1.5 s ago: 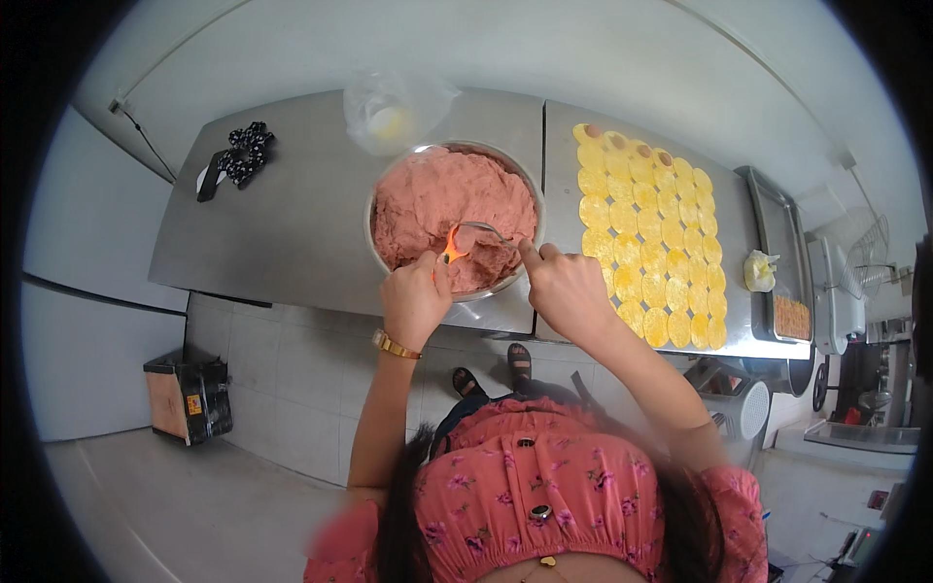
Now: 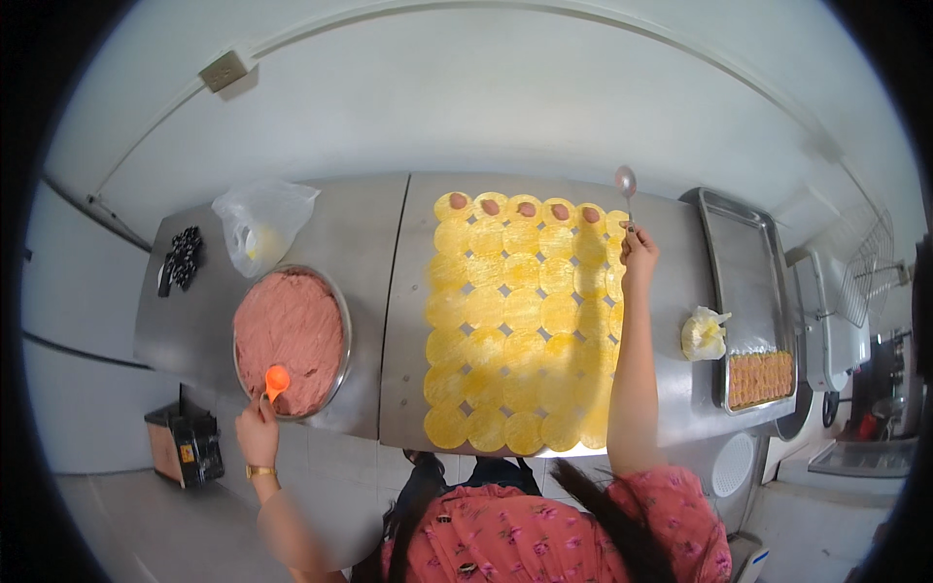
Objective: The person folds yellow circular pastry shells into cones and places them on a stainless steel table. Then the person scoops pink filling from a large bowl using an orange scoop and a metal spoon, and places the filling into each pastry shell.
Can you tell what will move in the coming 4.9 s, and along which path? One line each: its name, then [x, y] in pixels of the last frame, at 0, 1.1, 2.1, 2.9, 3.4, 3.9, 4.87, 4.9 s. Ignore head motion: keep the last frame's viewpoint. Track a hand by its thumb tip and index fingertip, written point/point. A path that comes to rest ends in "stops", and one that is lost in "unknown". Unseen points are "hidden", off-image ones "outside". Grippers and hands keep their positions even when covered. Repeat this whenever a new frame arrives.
orange plastic measuring scoop: [276, 382] [294, 370] [296, 369] [295, 365] [280, 368] [290, 383] [283, 379] [282, 380]
metal spoon: [628, 197] [355, 333] [313, 364] [314, 361] [309, 362] [317, 355] [306, 371] [307, 371]
left hand: [263, 400]/[260, 392] [284, 383]/[290, 390] [284, 372]/[292, 391] [281, 370]/[294, 384] [272, 369]/[276, 388] [279, 388]/[282, 398] [272, 380]/[278, 399] [270, 380]/[276, 400]
right hand: [622, 232]/[617, 225] [376, 346]/[383, 342] [352, 401]/[328, 370] [351, 402]/[327, 371] [347, 406]/[324, 374] [344, 379]/[335, 362] [347, 418]/[322, 386] [346, 418]/[322, 385]

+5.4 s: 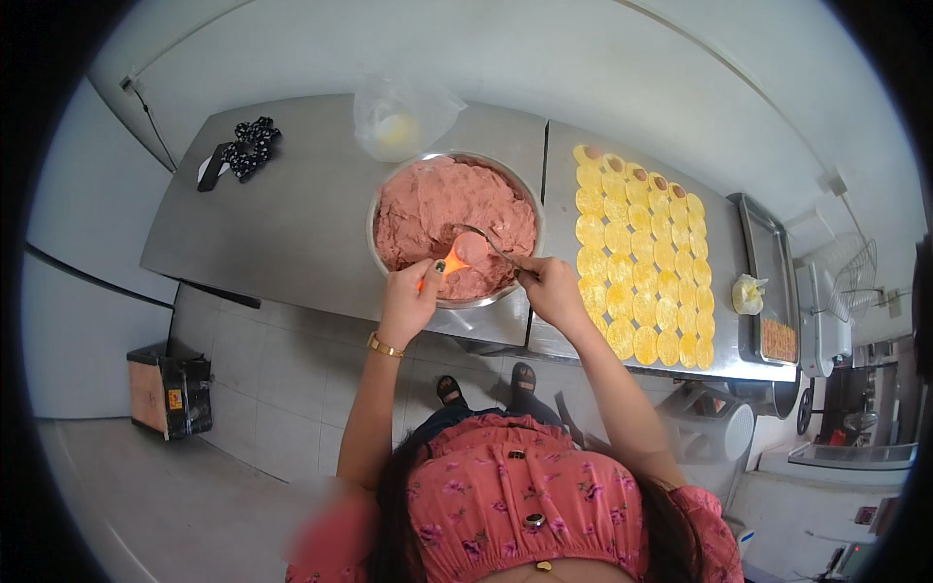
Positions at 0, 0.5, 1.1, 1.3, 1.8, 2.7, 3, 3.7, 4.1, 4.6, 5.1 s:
orange plastic measuring scoop: [458, 258] [460, 250] [441, 243] [443, 239] [453, 240] [421, 250] [413, 253] [455, 244] [423, 260] [449, 257] [453, 258]
metal spoon: [491, 245] [486, 246] [474, 248] [483, 233] [494, 250] [761, 183] [708, 213] [492, 201] [537, 198] [492, 240] [506, 256]
left hand: [440, 263]/[435, 280] [448, 262]/[437, 271] [428, 252]/[424, 267] [429, 250]/[425, 263] [443, 255]/[434, 266] [409, 266]/[402, 283] [403, 268]/[392, 282] [440, 255]/[427, 269] [405, 271]/[395, 286] [433, 262]/[428, 280] [442, 261]/[435, 277]
right hand: [523, 272]/[513, 258] [516, 295]/[507, 265] [514, 294]/[502, 265] [520, 286]/[508, 251] [528, 257]/[523, 247] [749, 215]/[750, 208] [711, 232]/[709, 233] [549, 214]/[526, 198] [575, 207]/[558, 197] [525, 267]/[513, 245] [534, 300]/[526, 267]

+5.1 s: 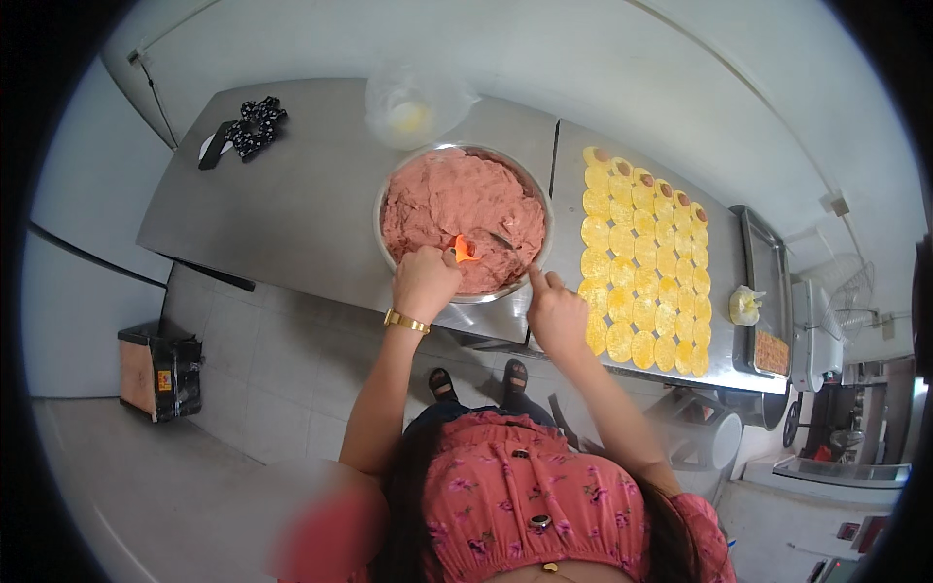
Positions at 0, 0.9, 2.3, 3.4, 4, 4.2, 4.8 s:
orange plastic measuring scoop: [461, 251] [464, 260] [464, 267] [467, 249] [489, 240] [492, 233] [452, 260]
metal spoon: [513, 252] [499, 263] [496, 265] [505, 254] [526, 254] [550, 244] [617, 180]
left hand: [449, 254]/[440, 269] [449, 260]/[445, 281] [446, 271]/[447, 292] [451, 260]/[442, 273] [478, 259]/[464, 269] [479, 250]/[466, 263] [441, 278]/[432, 296]
right hand: [539, 299]/[533, 265] [525, 322]/[521, 278] [524, 314]/[514, 273] [537, 313]/[531, 272] [558, 270]/[545, 260] [587, 261]/[572, 261] [628, 207]/[627, 198]

